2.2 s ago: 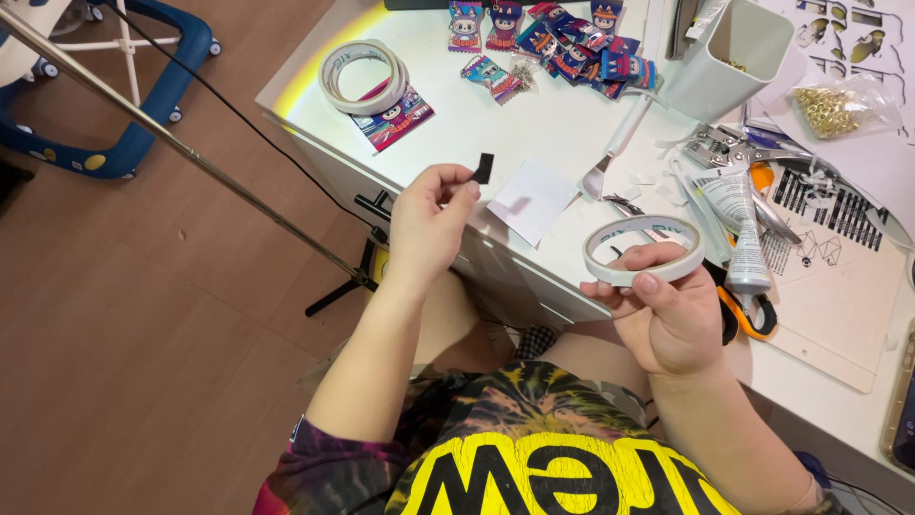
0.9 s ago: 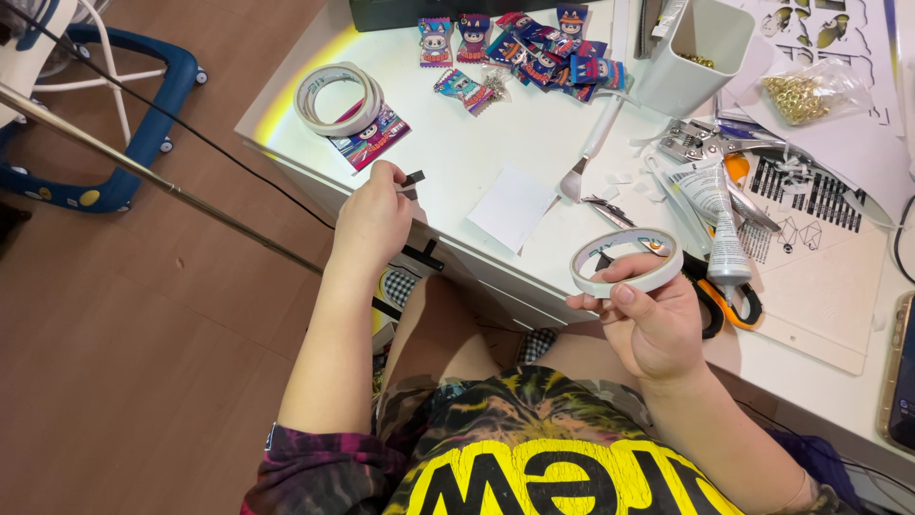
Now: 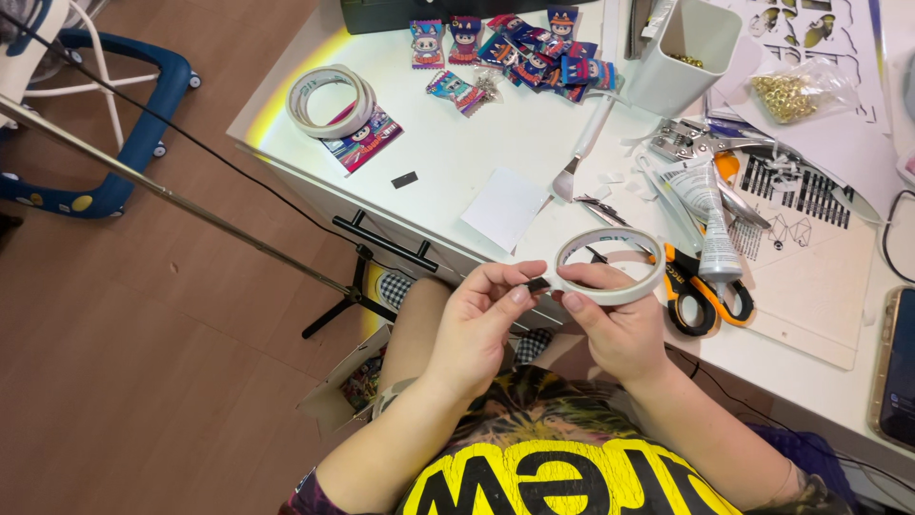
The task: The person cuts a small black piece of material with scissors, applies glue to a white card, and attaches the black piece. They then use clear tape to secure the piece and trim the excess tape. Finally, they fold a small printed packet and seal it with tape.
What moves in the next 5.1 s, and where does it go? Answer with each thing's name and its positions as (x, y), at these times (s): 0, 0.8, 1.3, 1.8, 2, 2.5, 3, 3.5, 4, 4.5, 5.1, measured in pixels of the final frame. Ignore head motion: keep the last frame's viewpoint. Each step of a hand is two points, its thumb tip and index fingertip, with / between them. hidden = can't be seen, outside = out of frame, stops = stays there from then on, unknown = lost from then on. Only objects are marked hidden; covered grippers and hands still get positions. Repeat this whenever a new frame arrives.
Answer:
thin white tape roll: (610, 266) (608, 263) (600, 266) (597, 263) (595, 265) (625, 277) (615, 277) (628, 293) (648, 246) (628, 172) (616, 172)
small black rectangular strip: (538, 285) (540, 302) (536, 304) (539, 306) (540, 304) (548, 303) (548, 312) (551, 309) (529, 298) (509, 288) (529, 299)
left hand: (523, 286)/(523, 278) (536, 300)/(543, 271) (528, 304)/(542, 276) (531, 303)/(547, 280) (538, 307)/(546, 282) (542, 307)/(552, 284) (558, 312)/(560, 296) (556, 308)/(559, 310) (462, 272)/(471, 271) (497, 290)/(503, 280) (549, 293)/(553, 310)
right hand: (568, 290)/(563, 271) (548, 297)/(549, 292) (546, 304)/(545, 302) (550, 305)/(545, 303) (549, 305)/(542, 302) (568, 296)/(569, 284) (570, 302)/(565, 289) (551, 320)/(554, 303) (577, 270)/(577, 254) (619, 211)/(644, 215) (553, 278)/(558, 314)

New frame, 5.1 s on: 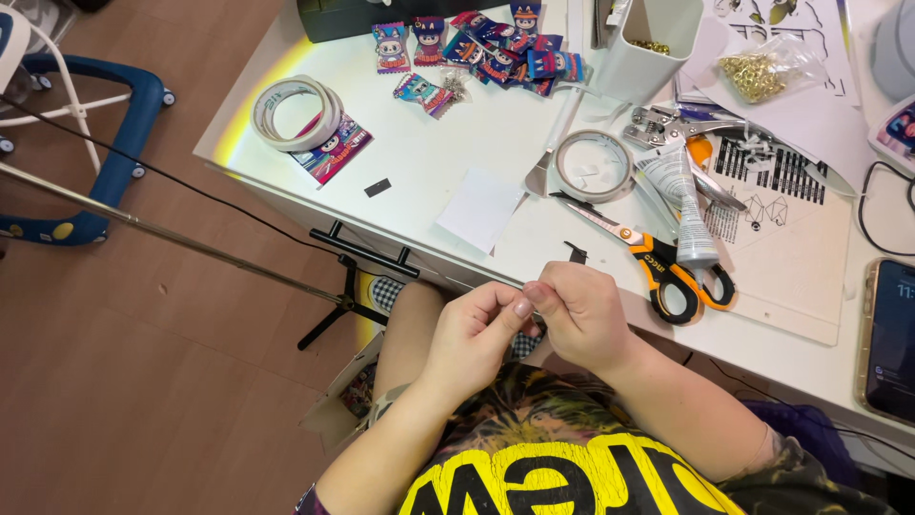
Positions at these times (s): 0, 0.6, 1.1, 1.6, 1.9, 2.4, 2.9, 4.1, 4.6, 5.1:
small black rectangular strip: (512, 301) (535, 313) (512, 285) (517, 292) (517, 298) (512, 305) (508, 306) (532, 274) (523, 222) (483, 221)
left hand: (530, 295)/(536, 312) (531, 321)/(537, 317) (498, 297)/(505, 297) (507, 306)/(508, 308) (510, 313)/(509, 309) (503, 318)/(507, 320) (506, 325)/(513, 322) (492, 286)/(501, 289) (464, 232)/(463, 212) (457, 215)/(463, 204)
right hand: (533, 279)/(541, 314) (548, 269)/(551, 315) (518, 300)/(517, 295) (514, 300)/(518, 298) (523, 306)/(523, 306) (529, 314)/(522, 313) (525, 312)/(520, 316) (550, 272)/(547, 281) (540, 216)/(534, 210) (491, 211)/(483, 208)

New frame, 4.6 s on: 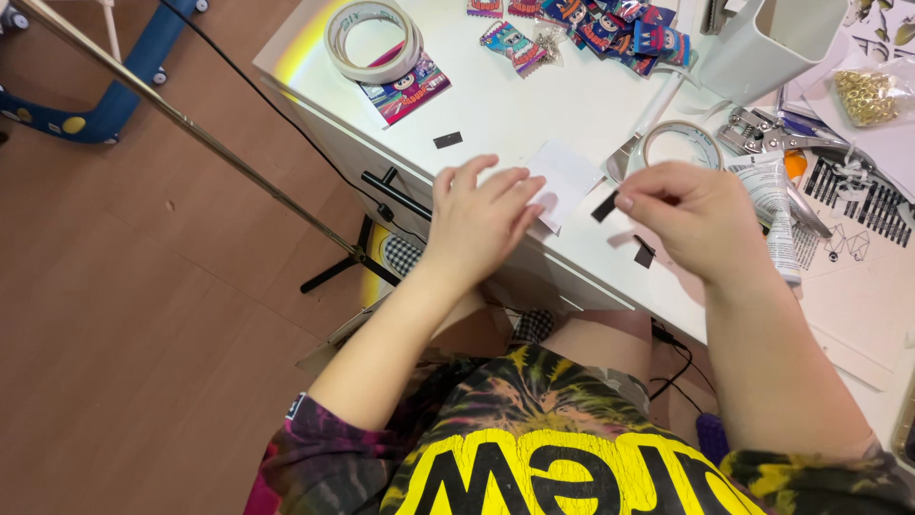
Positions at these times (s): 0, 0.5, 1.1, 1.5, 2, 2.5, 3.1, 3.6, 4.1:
small black rectangular strip: (605, 206) (561, 196) (546, 198) (543, 199) (544, 200) (543, 195) hidden hidden (546, 198)
folded white card: (563, 180) (563, 180) (563, 180) (563, 180) (563, 180) (563, 180) hidden hidden (576, 195)
left hand: (538, 205)/(541, 183) (527, 185)/(535, 175) (527, 188)/(534, 175) (528, 188)/(531, 179) (529, 187)/(534, 183) (523, 189)/(530, 187) (527, 194)/(529, 192) (526, 189)/(527, 191) (524, 186)/(542, 187)
right hand: (626, 202)/(621, 195) (571, 187)/(563, 183) (548, 190)/(543, 183) (547, 188)/(551, 187) (549, 187)/(557, 191) (547, 205)/(546, 184) (543, 201)/(552, 191) (542, 198)/(549, 186) (598, 205)/(580, 199)

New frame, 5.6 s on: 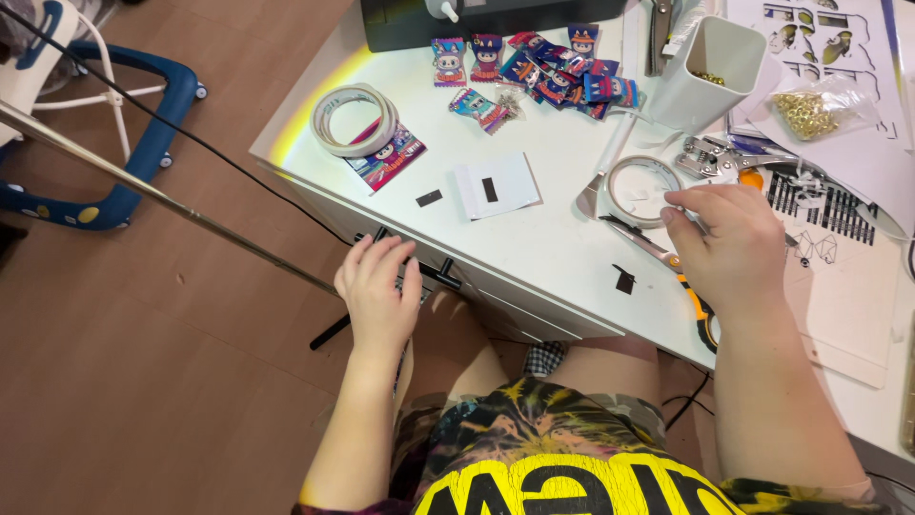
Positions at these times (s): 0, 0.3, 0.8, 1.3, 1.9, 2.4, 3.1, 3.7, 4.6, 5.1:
thin white tape roll: (643, 190) (643, 190) (643, 176) (627, 246) (643, 276) (642, 282) (648, 300) (684, 338) (634, 288) (656, 321)
small black rectangular strip: (429, 197) (429, 197) (417, 209) (476, 257) (572, 334) (565, 323) (565, 319) (571, 319) (574, 332) (565, 332)
left hand: (411, 262)/(412, 246) (416, 208)/(407, 195) (416, 217)/(411, 216) (604, 345)/(593, 339) (573, 337)/(564, 334) (556, 330)/(554, 318) (561, 340)/(566, 302) (565, 333)/(560, 290) (576, 333)/(574, 334) (553, 320)/(561, 331)
right hand: (674, 207)/(670, 200) (637, 222)/(643, 213) (629, 202)/(636, 198) (636, 292)/(638, 275) (594, 299)/(593, 282) (586, 331)/(599, 306) (574, 323)/(588, 312) (584, 311)/(614, 300) (583, 325)/(589, 304) (579, 337)/(585, 329)

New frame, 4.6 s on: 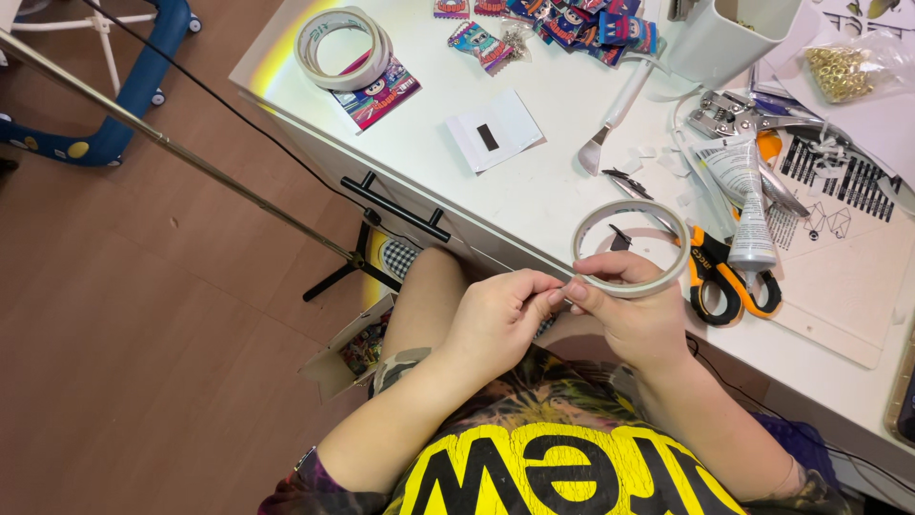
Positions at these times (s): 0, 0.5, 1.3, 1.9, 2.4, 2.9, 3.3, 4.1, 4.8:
thin white tape roll: (631, 248) (649, 278) (655, 268) (773, 223) (684, 114) (652, 125) stops
small black rectangular strip: (562, 290) (553, 290) (549, 274) (415, 182) (413, 168) (403, 142) stops
thin black offcut sliver: (626, 180) (626, 180) (626, 180) (626, 180) (626, 180) (626, 180) (626, 180) (640, 182) (608, 220)
left hand: (563, 291)/(562, 292) (542, 277)/(549, 289) (532, 258)/(543, 269) (410, 188)/(424, 175) (418, 168)/(424, 159) (389, 146)/(392, 144) (399, 138)/(401, 138) (412, 146)/(406, 132) (628, 253)/(624, 211)
right hand: (573, 284)/(581, 263) (566, 293)/(573, 285) (568, 282)/(575, 265) (671, 232)/(685, 216) (688, 166)/(697, 175) (677, 199)/(683, 173) (697, 279)/(690, 257) (724, 297)/(718, 253) (740, 293)/(734, 285)

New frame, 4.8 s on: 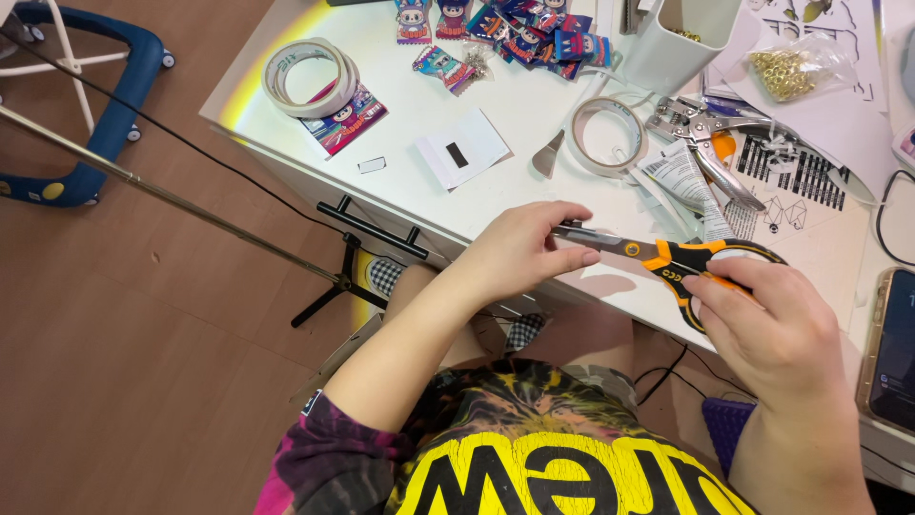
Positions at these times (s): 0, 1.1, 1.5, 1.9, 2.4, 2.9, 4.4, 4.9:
orange and black scissors: (672, 259) (688, 225) (783, 214) (791, 220) (799, 219) (810, 233) (800, 252) (767, 280)
black square scrap with thin tail: (592, 248) (592, 248) (592, 248) (592, 248) (592, 248) (619, 258) (605, 265) hidden
thin black offcut sliver: (572, 226) (550, 244) (590, 236) (607, 255) (607, 255) (631, 240) (650, 240) (655, 218)
left hand: (594, 257)/(588, 217) (580, 238)/(582, 230) (580, 220)/(586, 219) (589, 232)/(602, 224) (561, 259)/(565, 213) (646, 270)/(608, 201) (605, 279)/(605, 254) (633, 207)/(630, 211)
right hand: (703, 287)/(695, 280) (792, 209)/(706, 214) outside/(818, 227) outside/(833, 232) outside/(842, 218) outside/(859, 231) outside/(862, 241) (810, 331)/(807, 278)

